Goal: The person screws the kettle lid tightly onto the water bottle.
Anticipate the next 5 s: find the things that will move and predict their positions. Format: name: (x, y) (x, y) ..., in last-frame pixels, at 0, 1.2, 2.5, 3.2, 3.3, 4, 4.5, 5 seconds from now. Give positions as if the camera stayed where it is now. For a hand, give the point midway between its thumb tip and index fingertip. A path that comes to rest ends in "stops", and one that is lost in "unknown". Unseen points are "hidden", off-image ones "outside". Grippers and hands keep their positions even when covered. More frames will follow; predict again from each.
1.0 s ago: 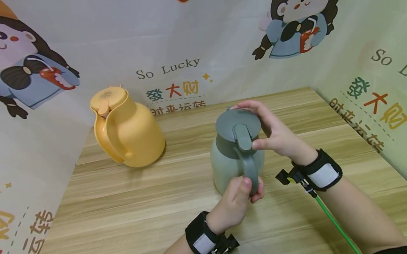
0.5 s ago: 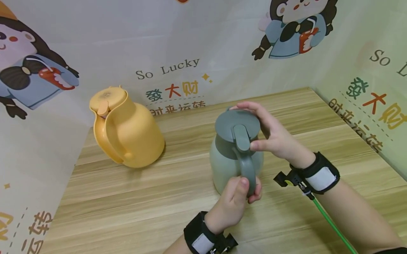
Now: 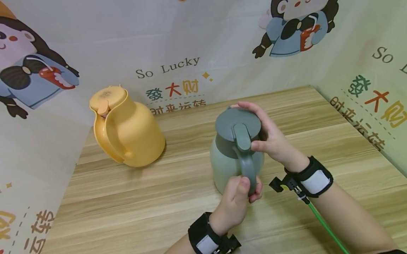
gray-green thermos kettle: (237, 151) (237, 151) (223, 140) (197, 118) (193, 118) (182, 109) stops
left hand: (245, 183) (245, 180) (224, 171) (196, 142) (192, 139) (179, 124) (178, 122) (176, 120)
right hand: (237, 122) (249, 148) (231, 155) (207, 132) (204, 130) (193, 121) (192, 120) (190, 119)

